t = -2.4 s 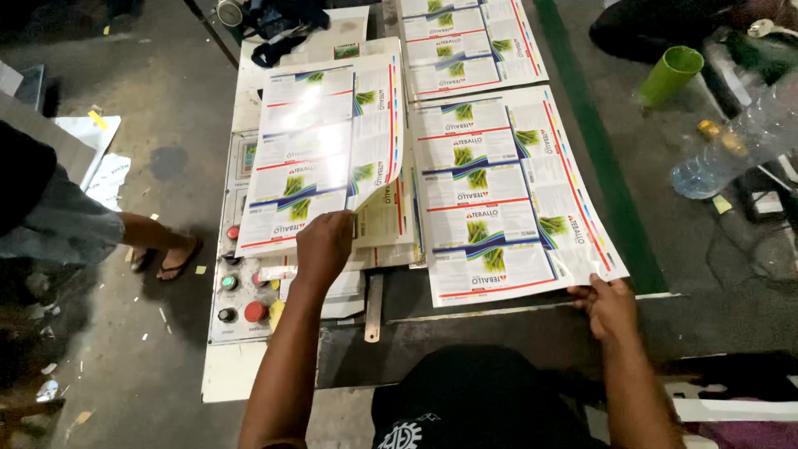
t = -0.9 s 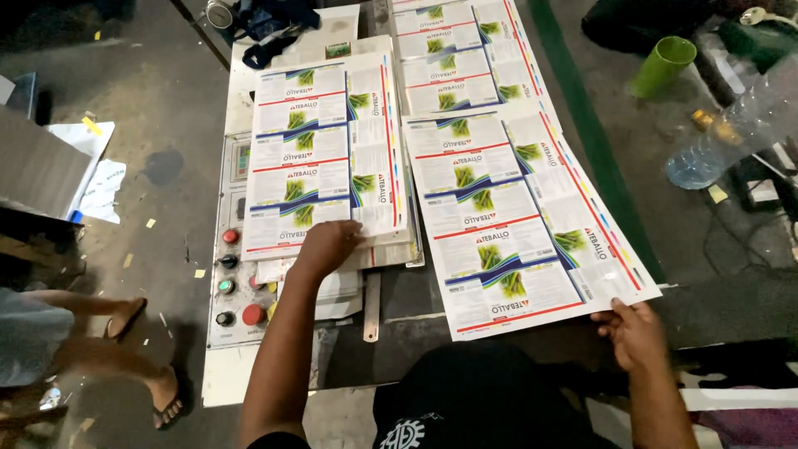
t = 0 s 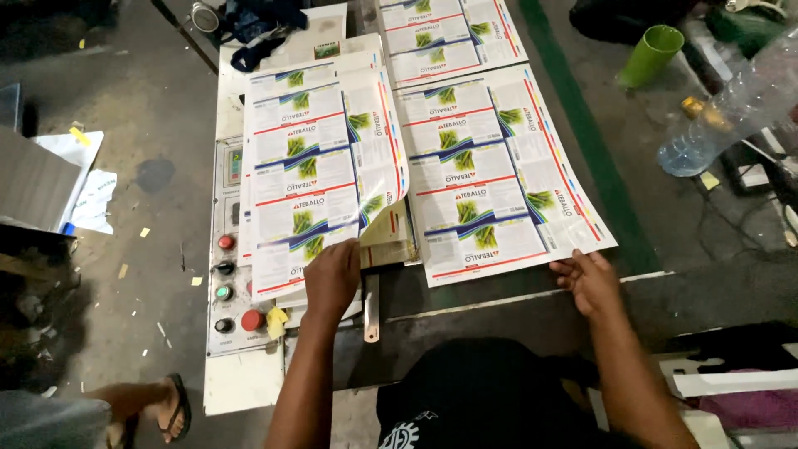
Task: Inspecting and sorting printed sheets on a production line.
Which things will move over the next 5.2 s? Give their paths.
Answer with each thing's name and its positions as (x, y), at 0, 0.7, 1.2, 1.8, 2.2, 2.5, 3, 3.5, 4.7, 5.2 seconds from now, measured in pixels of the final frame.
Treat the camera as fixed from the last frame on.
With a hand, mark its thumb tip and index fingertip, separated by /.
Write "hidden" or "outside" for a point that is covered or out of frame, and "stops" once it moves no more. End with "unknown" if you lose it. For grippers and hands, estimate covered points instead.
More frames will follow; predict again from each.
printed label sheet: (496, 172) (476, 101) (476, 101) (476, 101) (476, 101) (476, 101) (476, 101) hidden hidden hidden
printed label sheet: (324, 178) (392, 235) (503, 220) (530, 217) (511, 193) (456, 139) stops
printed label sheet: hidden (305, 149) (305, 149) (325, 158) (320, 159) (274, 169) (335, 241) (476, 204) (477, 144) (477, 144)
printed label sheet: hidden hidden hidden hidden hidden hidden (285, 142) (285, 142) (323, 181) (388, 230)
left hand: (357, 249)/(355, 243) (465, 302)/(463, 289) (362, 253)/(356, 231) (346, 239)/(344, 239) (332, 221)/(332, 220) (329, 236)/(329, 232) (478, 300)/(471, 295) (365, 244)/(354, 220) (370, 251)/(368, 248) (480, 308)/(475, 299)
right hand: (577, 253)/(571, 249) (498, 283)/(488, 283) (595, 283)/(590, 278) (612, 304)/(607, 296) (577, 261)/(574, 257) (561, 257)/(557, 248) (498, 275)/(490, 273) (582, 282)/(576, 274) (564, 248)/(558, 244) (491, 285)/(483, 288)

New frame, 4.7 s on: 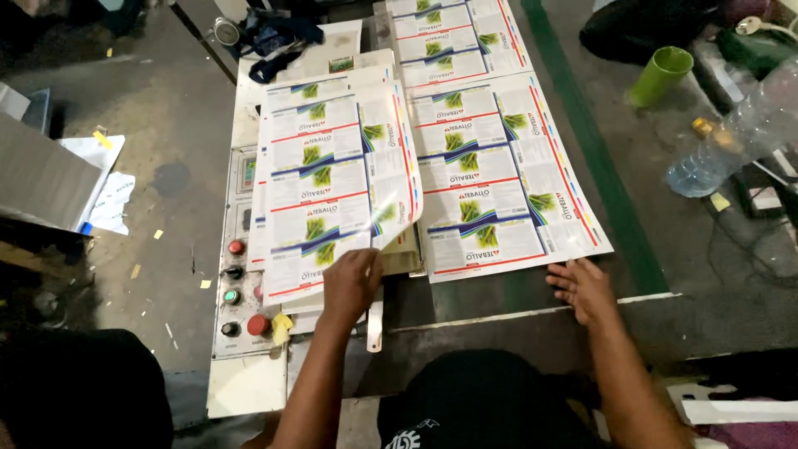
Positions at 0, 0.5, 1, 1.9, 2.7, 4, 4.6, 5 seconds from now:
printed label sheet: (339, 187) (397, 237) (495, 228) (516, 210) (464, 48) stops
printed label sheet: hidden (314, 150) (314, 150) (339, 179) (409, 235) (518, 224) (468, 83) (468, 83)
printed label sheet: hidden hidden hidden hidden (311, 138) (331, 172) (362, 212) (411, 228)
left hand: (379, 258)/(377, 255) (486, 319)/(482, 310) (384, 259)/(371, 231) (365, 243)/(362, 244) (490, 321)/(481, 312) (367, 238)/(364, 240) (424, 285)/(422, 279) (480, 304)/(471, 296)
right hand: (571, 263)/(565, 259) (497, 297)/(489, 300) (591, 301)/(587, 295) (594, 295)/(589, 287) (506, 299)/(498, 291) (606, 310)/(604, 299) (549, 295)/(541, 283) (515, 291)/(507, 288)

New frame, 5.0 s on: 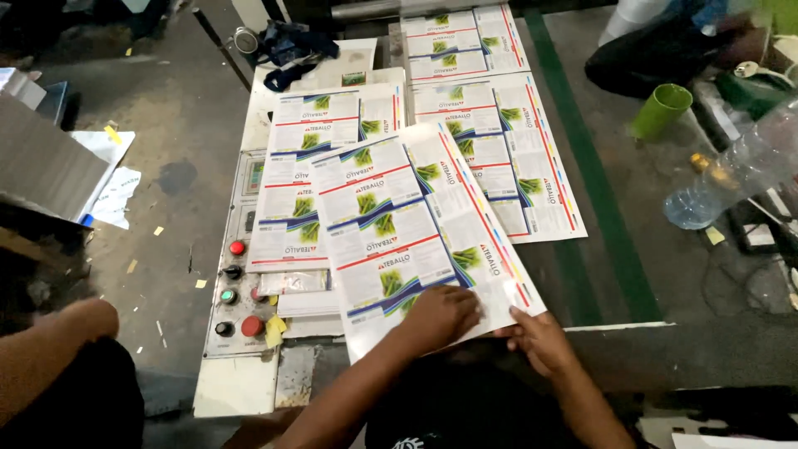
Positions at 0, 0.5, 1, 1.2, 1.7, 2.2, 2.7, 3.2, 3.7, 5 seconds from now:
printed label sheet: (420, 237) (505, 246) (535, 247) (527, 244) (511, 207) (482, 102) stops
printed label sheet: (312, 150) (312, 150) (368, 167) (373, 165) (373, 192) (411, 242) (487, 239) (532, 245) (517, 232) (485, 105)
printed label sheet: hidden hidden hidden hidden (327, 160) (327, 160) (327, 160) (345, 168) (354, 186) (485, 246)
left hand: (480, 319)/(472, 310) (392, 267)/(378, 243) (368, 235)/(367, 238) (370, 242)/(370, 240) (394, 270)/(392, 267) (497, 335)/(489, 325) (392, 264)/(383, 241) (372, 239)/(369, 241) (378, 254)/(377, 253) (389, 272)/(380, 243)
right hand: (514, 310)/(506, 306) (600, 320)/(595, 314) (628, 345)/(623, 339) (616, 342)/(611, 335) (584, 294)/(577, 293) (505, 319)/(492, 330) (586, 317)/(581, 314) (630, 342)/(624, 336) (602, 327)/(597, 323) (590, 320)/(585, 315)

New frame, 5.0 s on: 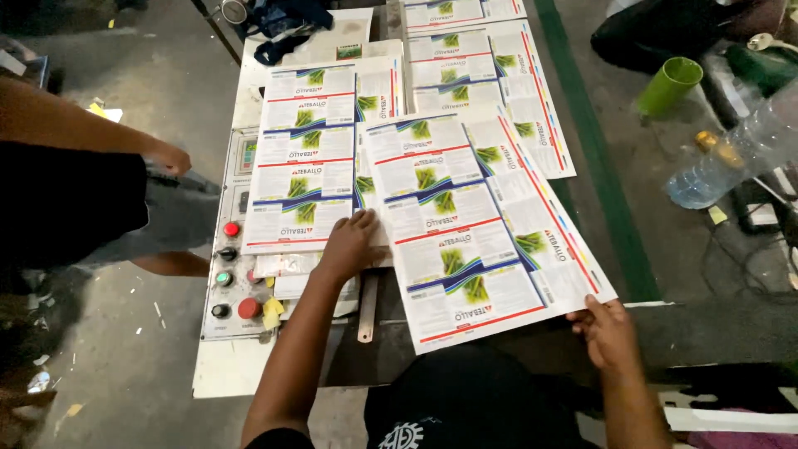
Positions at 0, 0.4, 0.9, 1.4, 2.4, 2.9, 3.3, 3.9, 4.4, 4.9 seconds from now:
printed label sheet: (484, 227) (531, 226) (517, 216) (478, 67) (478, 67) (478, 67) (478, 67) (478, 67) (478, 67) hidden
printed label sheet: (318, 152) (332, 150) (332, 161) (324, 165) (457, 226) (531, 226) (516, 209) (485, 53) stops
printed label sheet: hidden hidden hidden hidden (308, 177) (334, 167) (334, 165) (371, 204) (444, 224) (533, 222)
printed label sheet: hidden hidden hidden hidden hidden hidden hidden (318, 87) (318, 87) (333, 152)
left hand: (386, 252)/(375, 223) (373, 231)/(374, 227) (363, 230)/(361, 230) (329, 205)/(326, 214) (392, 271)/(385, 241) (351, 234)/(351, 230) (340, 223)/(337, 223) (423, 274)/(419, 267) (397, 252)/(398, 244) (373, 246)/(370, 236)
right hand: (588, 297)/(583, 292) (629, 317)/(626, 309) (608, 311)/(606, 303) (589, 282)/(587, 269) (566, 288)/(563, 282) (626, 312)/(625, 303) (599, 296)/(596, 286) (506, 297)/(498, 285) (538, 292)/(531, 293) (620, 313)/(619, 302)

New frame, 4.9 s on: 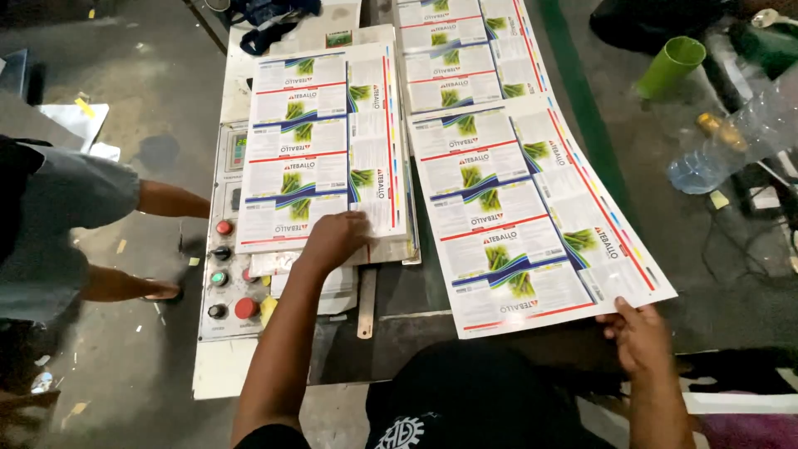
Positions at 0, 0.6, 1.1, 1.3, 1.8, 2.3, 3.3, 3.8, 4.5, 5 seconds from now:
printed label sheet: (530, 215) (519, 205) (501, 148) (501, 148) (501, 148) (501, 148) (501, 148) (501, 148) hidden hidden
printed label sheet: (324, 146) (318, 145) (339, 197) (376, 222) (450, 214) (531, 216) (476, 43) stops
printed label sheet: hidden hidden (303, 86) (303, 86) (303, 86) (321, 147) (319, 154) (376, 197) (498, 204) (525, 216)
printed label sheet: hidden hidden hidden hidden hidden hidden hidden (282, 112) (320, 168) (327, 163)
left hand: (368, 241)/(365, 230) (348, 211)/(346, 208) (400, 263)/(398, 258) (461, 291)/(459, 284) (386, 237)/(383, 230) (367, 234)/(364, 225) (297, 184)/(298, 191) (463, 280)/(458, 272) (378, 275)/(367, 236) (345, 226)/(342, 226)
right hand: (619, 301)/(618, 290) (587, 300)/(584, 294) (541, 288)/(535, 277) (485, 296)/(472, 282) (556, 281)/(551, 277) (624, 303)/(621, 295) (576, 268)/(570, 259) (482, 283)/(467, 284) (588, 291)/(584, 282) (608, 311)/(605, 300)

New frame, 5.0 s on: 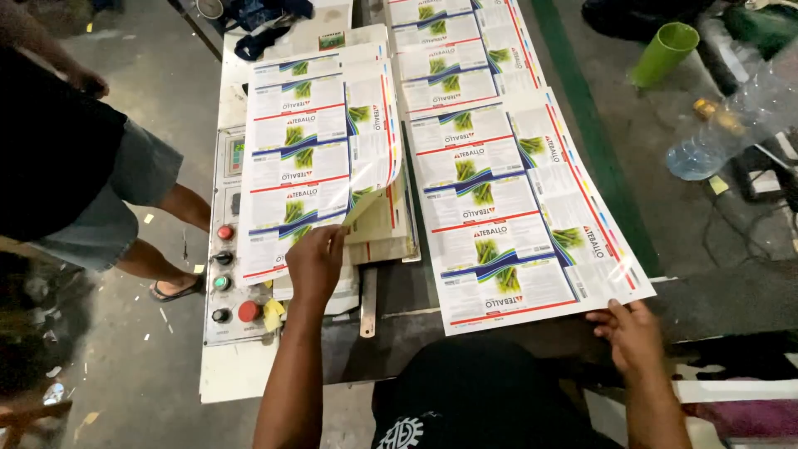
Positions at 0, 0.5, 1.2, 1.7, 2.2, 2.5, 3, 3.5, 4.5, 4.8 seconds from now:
printed label sheet: (521, 212) (499, 174) (455, 58) (455, 58) (455, 58) (455, 58) (455, 58) (455, 58) hidden hidden
printed label sheet: (320, 168) (316, 180) (398, 230) (514, 204) (515, 211) (496, 198) (430, 144) stops
printed label sheet: hidden hidden (294, 143) (294, 143) (303, 147) (309, 162) (311, 227) (393, 231) (526, 216) (506, 203)
printed label sheet: hidden hidden hidden hidden hidden hidden (298, 90) (298, 90) (303, 153) (309, 159)
left hand: (343, 230)/(340, 230) (347, 234)/(344, 232) (439, 277)/(433, 270) (368, 248)/(361, 227) (334, 209)/(333, 207) (350, 226)/(348, 223) (410, 271)/(409, 265) (448, 280)/(446, 264) (342, 207)/(340, 209) (351, 225)/(351, 219)
right hand: (611, 302)/(608, 292) (580, 257)/(573, 254) (516, 280)/(508, 280) (615, 286)/(611, 279) (619, 303)/(614, 295) (592, 290)/(588, 282) (554, 280)/(547, 270) (518, 279)/(510, 275) (627, 304)/(624, 293) (598, 291)/(595, 283)

